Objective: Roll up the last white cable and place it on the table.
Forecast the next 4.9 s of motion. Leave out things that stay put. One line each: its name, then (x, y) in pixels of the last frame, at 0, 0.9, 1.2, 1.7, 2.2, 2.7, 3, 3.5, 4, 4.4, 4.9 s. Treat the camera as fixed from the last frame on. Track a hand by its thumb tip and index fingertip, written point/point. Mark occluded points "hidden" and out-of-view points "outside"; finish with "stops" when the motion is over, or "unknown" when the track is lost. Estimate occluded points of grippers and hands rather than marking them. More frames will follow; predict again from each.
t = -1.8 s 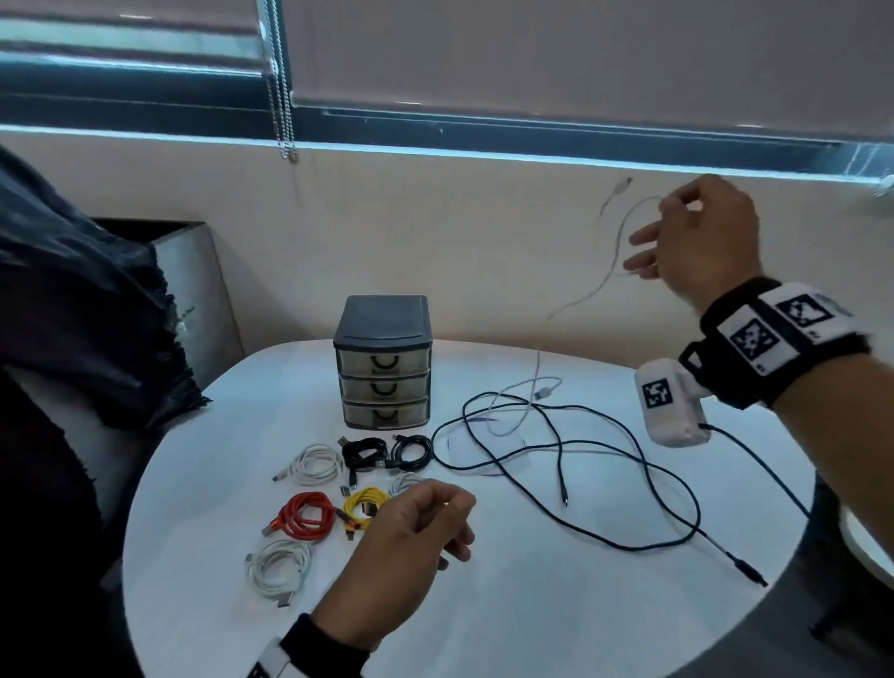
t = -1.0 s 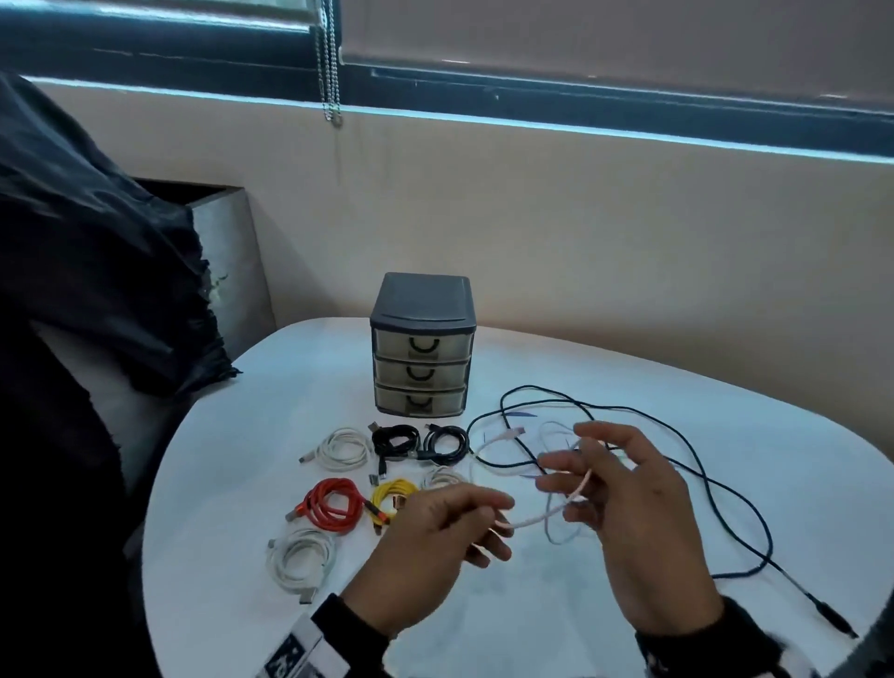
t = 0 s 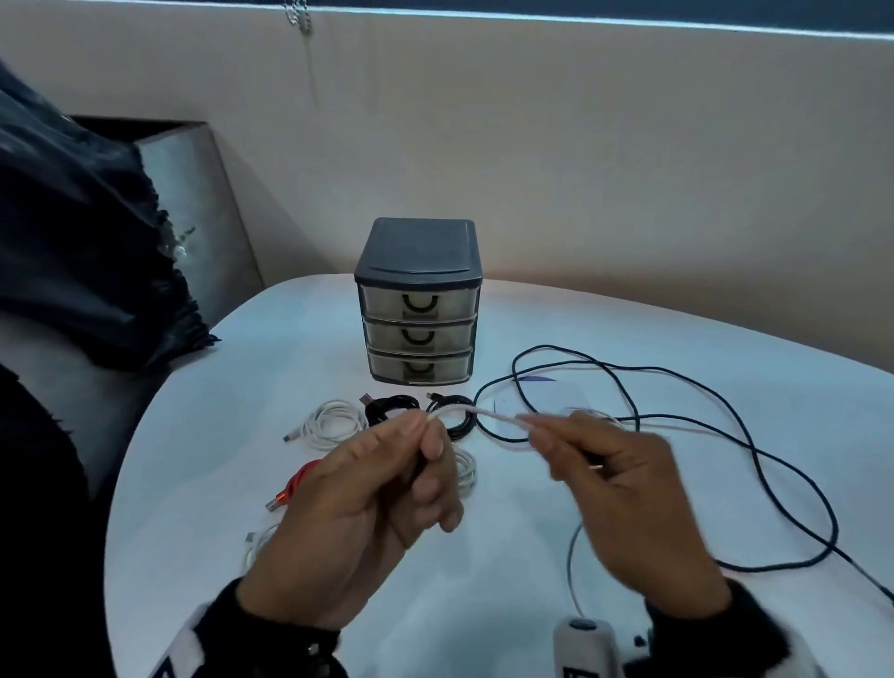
white cable: (506, 418) (497, 473) (438, 510) (507, 487) (413, 525) (381, 468) (429, 526) (491, 480) (454, 465) (464, 542) (396, 455)
left hand: (432, 416)/(432, 460) (472, 470)/(526, 495) (408, 436)/(461, 437) (484, 479)/(520, 525) (413, 427)/(440, 479) (348, 430)/(396, 424) (435, 470)/(442, 526) (423, 481)/(416, 520) (387, 463)/(367, 526) (464, 499)/(438, 565) (347, 399)/(402, 399)
right hand: (525, 439)/(506, 437) (512, 455)/(499, 466) (429, 575)/(422, 570) (527, 470)/(507, 485) (436, 614)/(421, 589) (414, 586)/(391, 576) (436, 592)/(426, 571) (539, 504)/(529, 497) (836, 359)/(790, 402) (508, 490)/(489, 413) (443, 572)/(424, 546)

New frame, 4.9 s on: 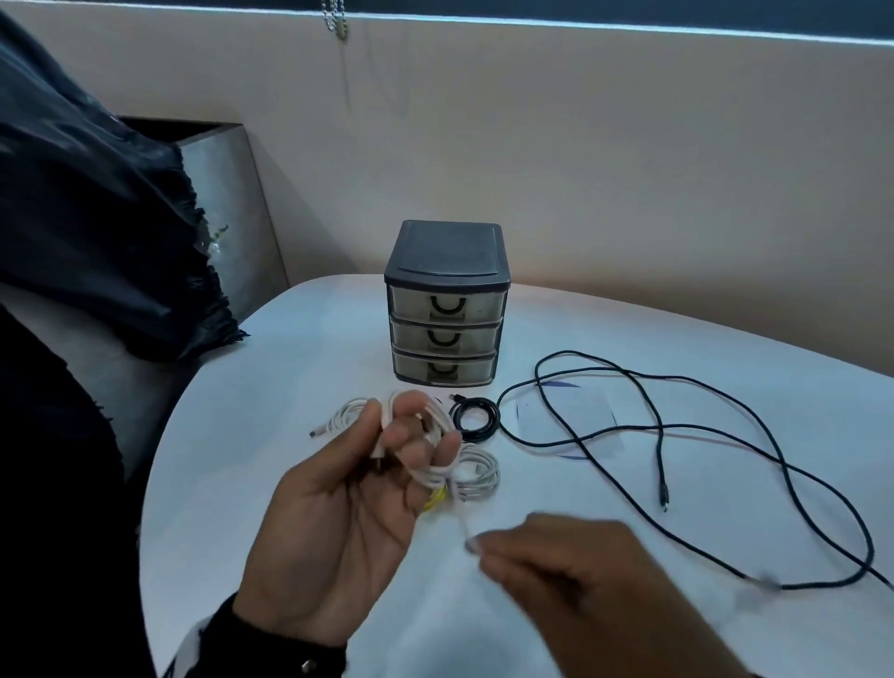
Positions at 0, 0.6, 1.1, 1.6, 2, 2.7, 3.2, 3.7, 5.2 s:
white cable: (433, 454) (488, 483) (471, 511) (487, 515) (482, 502) (489, 502) (474, 518) (492, 538) (506, 516)
left hand: (387, 397)/(439, 399) (464, 477)/(513, 487) (462, 481)/(463, 554) (475, 474)/(484, 537) (474, 465)/(484, 518) (466, 485)/(486, 465) (453, 484)/(478, 447) (476, 506)/(512, 464) (462, 494)/(479, 474)
right hand: (478, 572)/(458, 546) (512, 497)/(499, 501) (455, 549)/(459, 569) (490, 514)/(466, 478) (480, 513)/(473, 512) (527, 504)/(517, 510) (490, 518)/(483, 527) (506, 493)/(505, 508) (526, 509)/(522, 498)

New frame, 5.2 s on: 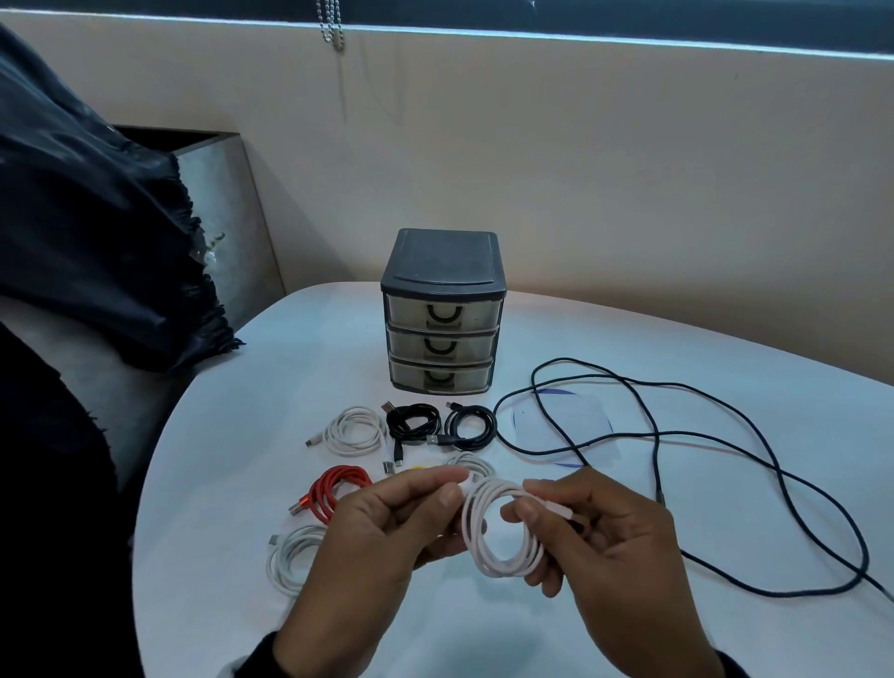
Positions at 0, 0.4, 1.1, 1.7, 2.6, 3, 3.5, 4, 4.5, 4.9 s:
white cable: (503, 527) (493, 530) (487, 552) (486, 581) (487, 550) (479, 535) (444, 548) (466, 547) (478, 548) (472, 537)
left hand: (459, 505)/(476, 484) (456, 502)/(478, 486) (479, 525)/(500, 489) (492, 541)/(545, 505) (503, 525)/(517, 496) (477, 497)/(493, 463) (431, 476)/(451, 514) (462, 460)/(472, 515) (463, 476)/(463, 514) (448, 466)/(451, 499)
right hand: (523, 520)/(519, 508) (515, 523)/(513, 515) (509, 512)/(519, 540) (524, 505)/(527, 526) (481, 529)/(488, 539) (485, 527)/(484, 539) (496, 524)/(487, 526) (464, 555)/(443, 550) (428, 584)/(421, 574) (429, 559)/(462, 536)

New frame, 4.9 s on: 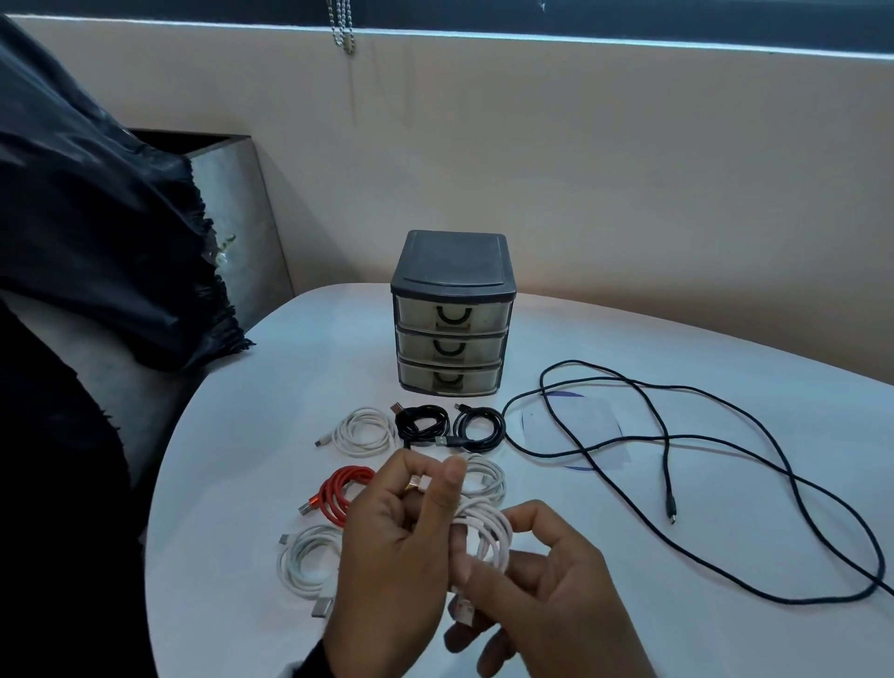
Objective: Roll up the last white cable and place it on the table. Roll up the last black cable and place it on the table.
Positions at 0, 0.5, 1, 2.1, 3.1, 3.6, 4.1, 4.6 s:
white cable: (483, 538) (482, 515) (474, 524) (428, 625) (416, 565) stops
long black cable: (689, 464) (689, 464) (689, 464) (689, 464) (689, 464) (689, 464) (663, 465) (731, 489)
left hand: (461, 467)/(464, 500) (481, 493)/(483, 483) (474, 503)/(476, 492) (425, 630)/(435, 592) (338, 621)/(331, 604) (417, 613)/(422, 596) (510, 638)/(519, 617) (630, 645)/(647, 655)
right hand: (442, 560)/(474, 538) (515, 543)/(529, 551) (499, 535)/(515, 532) (436, 633)/(445, 594) (451, 530)/(459, 528) (635, 516)/(647, 516) (788, 555)/(791, 537) (727, 655)/(729, 587)

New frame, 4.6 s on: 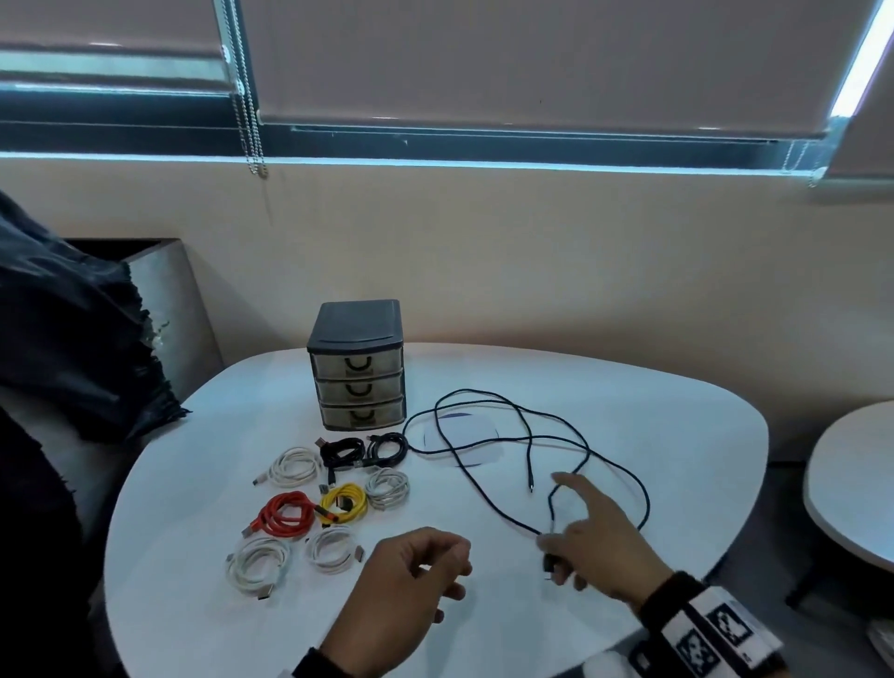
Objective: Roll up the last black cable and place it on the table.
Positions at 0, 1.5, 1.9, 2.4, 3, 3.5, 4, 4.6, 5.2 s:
long black cable: (531, 445) (472, 410) (481, 413) (478, 415) (440, 425) (454, 449) (442, 453) (520, 468) (484, 530)
left hand: (463, 538)/(474, 543) (386, 454)/(386, 482) (367, 440)/(358, 472) (317, 413)/(345, 425) (405, 452)/(425, 474) (344, 425)/(374, 422) (310, 367)/(331, 386) (301, 455)/(278, 511) (329, 501)/(299, 588)
right hand: (538, 547)/(538, 507) (408, 443)/(395, 437) (415, 437)/(401, 435) (376, 480)/(379, 490) (435, 410)/(429, 421) (388, 506)/(392, 518) (468, 428)/(463, 432) (606, 419)/(609, 424) (378, 542)/(357, 543)

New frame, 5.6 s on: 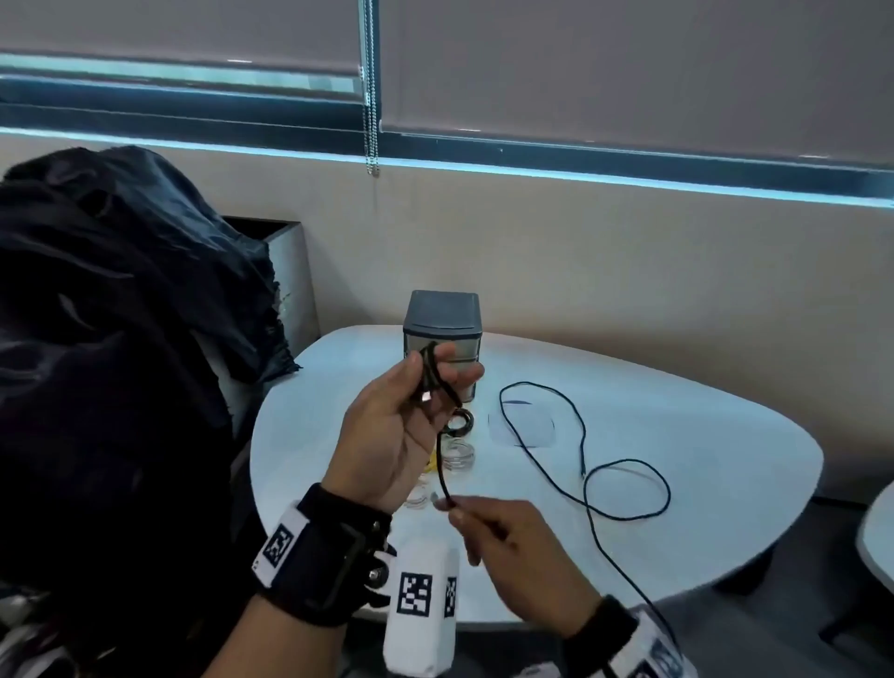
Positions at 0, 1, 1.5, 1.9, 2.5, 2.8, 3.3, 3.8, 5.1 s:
long black cable: (552, 475) (526, 485) (493, 453) (445, 486) (437, 466) (492, 507) (405, 420) (512, 507) (400, 410)
left hand: (415, 360)/(455, 358) (416, 399)/(456, 398) (473, 432)/(516, 441) (426, 458)/(446, 491) (416, 415)/(446, 432) (483, 487)/(498, 531) (378, 380)/(415, 383) (506, 501)/(508, 553) (375, 357)/(403, 409)
right hand: (452, 510)/(433, 528) (463, 578)/(438, 582) (530, 437)/(514, 453) (496, 485)/(490, 510) (454, 577)/(442, 596) (542, 460)/(537, 480) (457, 570)/(436, 568) (555, 480)/(557, 494) (500, 421)/(488, 414)

